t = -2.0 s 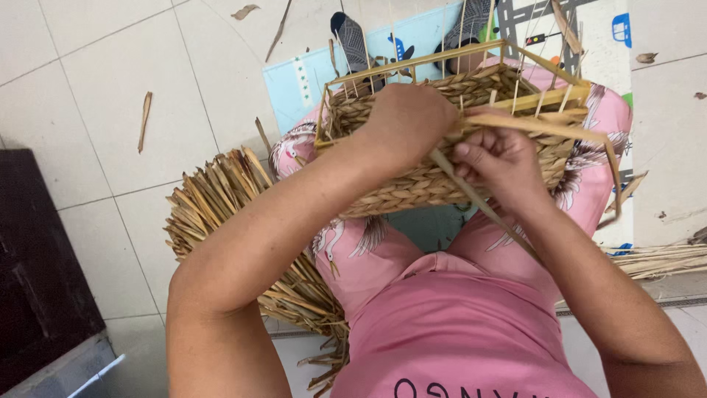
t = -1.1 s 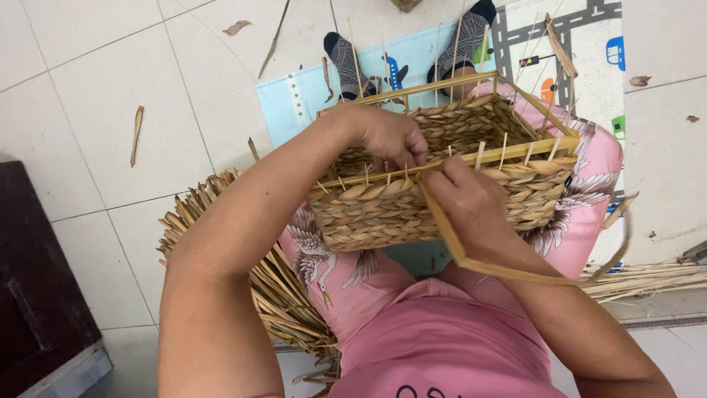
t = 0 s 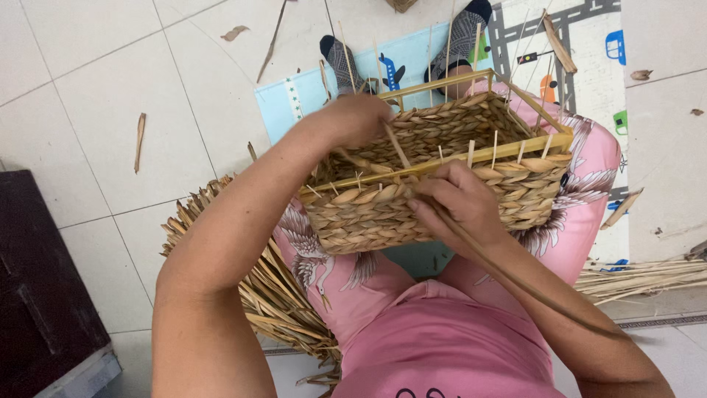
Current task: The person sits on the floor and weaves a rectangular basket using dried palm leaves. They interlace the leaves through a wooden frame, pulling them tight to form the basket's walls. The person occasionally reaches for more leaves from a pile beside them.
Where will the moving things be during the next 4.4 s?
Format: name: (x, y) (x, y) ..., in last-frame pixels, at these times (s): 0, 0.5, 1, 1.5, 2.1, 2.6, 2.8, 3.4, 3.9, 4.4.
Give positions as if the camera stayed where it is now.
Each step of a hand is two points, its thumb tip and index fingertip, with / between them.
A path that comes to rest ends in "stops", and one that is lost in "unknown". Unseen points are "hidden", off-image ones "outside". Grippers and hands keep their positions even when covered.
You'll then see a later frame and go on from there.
rectangular woven basket: (436, 168) (437, 170) (436, 173) (436, 177) (422, 178) (424, 180) (424, 185) (429, 176) stops
long tan dried leaf: (486, 260) (304, 108) (330, 108) (465, 129) (401, 112) (416, 217) (433, 257) (560, 205) (602, 206) (576, 231)
greenish-brown dried leaf: (504, 311) (504, 311) (504, 311) (504, 311) (504, 311) (504, 311) (504, 311) (504, 311) (603, 167) (599, 141)
left hand: (381, 134)/(380, 142) (229, 48)/(218, 55) (419, 150)/(402, 153) (457, 157)/(445, 160) (453, 163)/(439, 144) (408, 237)/(403, 229) (445, 304)/(453, 300) (428, 166)/(430, 162) (438, 165)/(433, 161) (420, 168)/(422, 158)
right hand: (411, 202)/(414, 186) (477, 208)/(495, 180) (517, 206)/(559, 162) (515, 225)/(556, 181) (508, 214)/(534, 176) (499, 214)/(515, 174) (465, 270)/(462, 252) (573, 272)/(599, 232) (488, 189)/(484, 184) (442, 198)/(442, 183)

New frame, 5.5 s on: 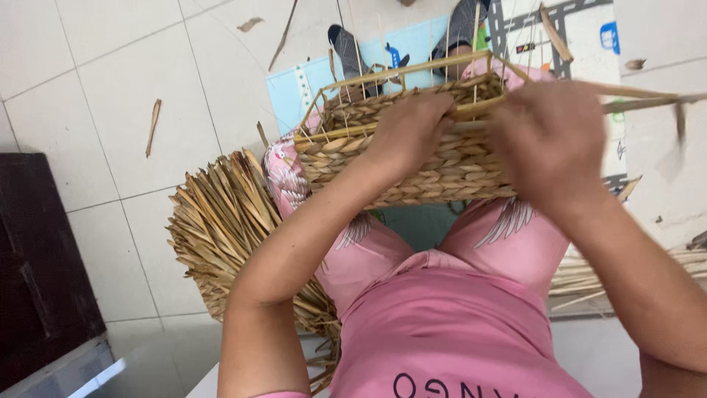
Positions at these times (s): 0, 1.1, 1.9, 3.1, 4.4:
rectangular woven basket: (425, 138) (420, 132) (417, 134) stops
long tan dried leaf: (613, 91) (578, 92) (506, 124) (514, 154) (586, 88)
greenish-brown dried leaf: (630, 105) (570, 199) (545, 165) (575, 114) (504, 135)
left hand: (450, 121)/(447, 114) (442, 124)/(445, 111) (462, 118)/(464, 113) (467, 117)/(465, 117) (475, 126)/(478, 108)
right hand: (497, 122)/(504, 121) (455, 151)/(456, 132) (505, 172)/(518, 146) (526, 118)/(546, 104) (494, 117)/(493, 105)

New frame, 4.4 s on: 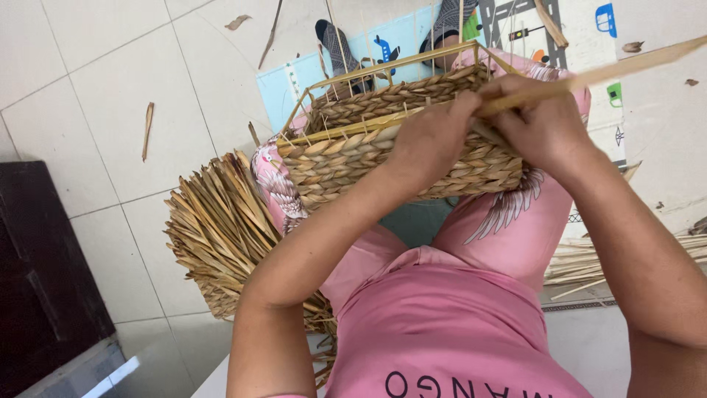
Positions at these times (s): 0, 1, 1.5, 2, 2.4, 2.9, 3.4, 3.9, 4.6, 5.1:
long tan dried leaf: (574, 83) (523, 125) (575, 214) (542, 76) (557, 165) (560, 168) (609, 73) (617, 122) (618, 193) (468, 60)
greenish-brown dried leaf: (492, 135) (517, 158) (544, 85) (503, 126) (597, 98) (591, 118) (599, 110) (549, 184) (564, 175) (575, 168)
left hand: (465, 124)/(468, 106) (486, 116)/(501, 94) (496, 116)/(494, 107) (486, 116)/(485, 105) (488, 121)/(502, 106) (517, 106)/(523, 90) (523, 111)/(503, 101) (518, 101)/(520, 94) (507, 95)/(521, 74) (509, 97)/(508, 81)
right hand: (484, 115)/(482, 102) (516, 182)/(532, 159) (534, 100)/(533, 96) (509, 119)/(506, 110) (526, 106)/(532, 87) (552, 116)/(566, 90) (564, 88)/(576, 91) (535, 109)/(542, 104) (516, 114)/(521, 109) (524, 99)/(527, 98)

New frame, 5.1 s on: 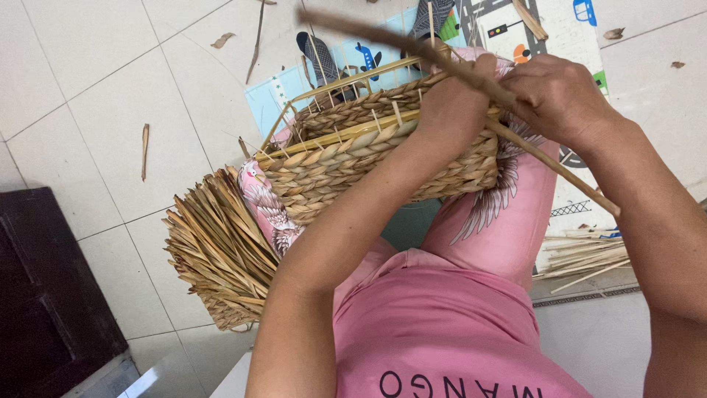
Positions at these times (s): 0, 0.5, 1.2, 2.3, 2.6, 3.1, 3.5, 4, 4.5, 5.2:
rectangular woven basket: (378, 138) (380, 138) (381, 138) (387, 133) (388, 131) (385, 140) (423, 170) (389, 162) (368, 162) (358, 162)
long tan dried leaf: (442, 61) (416, 176) (510, 83) (621, 100) (635, 90) (532, 149) (423, 302) (396, 300) (374, 289) (359, 278)
greenish-brown dried leaf: (552, 166) (560, 168) (560, 168) (560, 168) (560, 168) (629, 80) (374, 171) (373, 197) (360, 170) (355, 187)
left hand: (486, 95)/(483, 79) (480, 100)/(480, 85) (477, 105)/(481, 89) (511, 90)/(512, 90) (506, 98)/(512, 85) (508, 106)/(510, 102) (332, 182)/(335, 170) (327, 201)/(325, 192) (324, 191)/(322, 184) (332, 196)/(327, 185)
right hand: (502, 95)/(505, 94) (507, 88)/(509, 83) (545, 70)/(541, 54) outside (517, 177)/(538, 147) (547, 142)/(536, 142) (491, 116)/(506, 75) (466, 172)/(486, 134) (361, 182)/(351, 173) (377, 188)/(366, 168)

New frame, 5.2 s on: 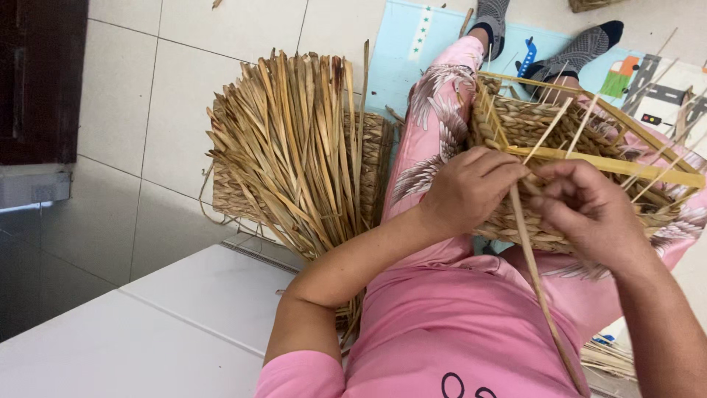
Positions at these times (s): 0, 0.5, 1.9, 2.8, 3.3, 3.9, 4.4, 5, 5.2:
long tan dried leaf: (537, 282) (558, 298) stops
greenish-brown dried leaf: (541, 190) (551, 186) (536, 175) (529, 174) (529, 174) (557, 238) (535, 217) (431, 148) (431, 154)
wide golden dried leaf: (363, 111) (364, 111) (359, 124) (448, 209) (593, 184) (662, 255) (672, 249) (557, 294) (551, 298)
left hand: (511, 181)/(520, 170) (366, 161)/(354, 154) (355, 161)/(352, 160) (477, 214)/(485, 215) (419, 146)/(425, 131) (538, 163)/(536, 166) (499, 153)/(504, 142) (475, 154)/(477, 148) (477, 157)/(477, 151)
right hand: (538, 203)/(536, 177) (567, 203)/(582, 182) (523, 210)/(530, 199) (615, 221)/(571, 207) (703, 234)/outside (542, 196)/(568, 176) (571, 184)/(592, 195) (509, 165)/(527, 172) (504, 167)/(520, 167)

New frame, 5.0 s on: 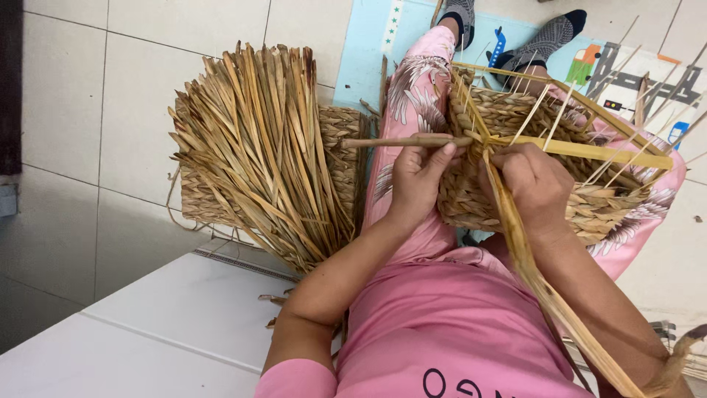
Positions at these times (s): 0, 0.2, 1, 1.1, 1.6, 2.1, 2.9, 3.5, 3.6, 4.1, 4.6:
rectangular woven basket: (547, 157) (544, 156) (553, 158) (556, 159) (562, 161) (557, 163) (558, 165) (561, 170) (559, 171) (551, 168) (557, 169)
long tan dried leaf: (547, 315) (547, 315) (547, 315) (547, 315) (576, 265) (595, 269) (596, 272) (616, 286) (618, 283) outside outside
greenish-brown dried leaf: (407, 142) (407, 147) (573, 177) (575, 179) (548, 200) (547, 216) (534, 169) (562, 209) (557, 208) (520, 183) hidden
wide golden dried leaf: (536, 282) (531, 286) (651, 216) (663, 222) (601, 252) (613, 222) (648, 161) (623, 229) (637, 220) (630, 224) (629, 224)
left hand: (450, 146)/(451, 140) (451, 149)/(451, 143) (480, 149)/(488, 142) (477, 148)/(486, 139) (487, 161)/(498, 155) (485, 163)/(495, 158) (485, 165)/(491, 162) (498, 171)/(503, 167) (495, 169)/(506, 164) (493, 162)/(497, 159) (498, 160)/(499, 154)
right hand: (483, 156)/(501, 163) (478, 158)/(494, 158) (525, 167)/(525, 164) (531, 169)/(531, 165) (510, 181)/(515, 170) (503, 175)/(511, 137) (517, 161)/(533, 147) (630, 241)/(673, 215) (647, 242)/outside (524, 210)/(530, 204) (521, 189)/(522, 176)

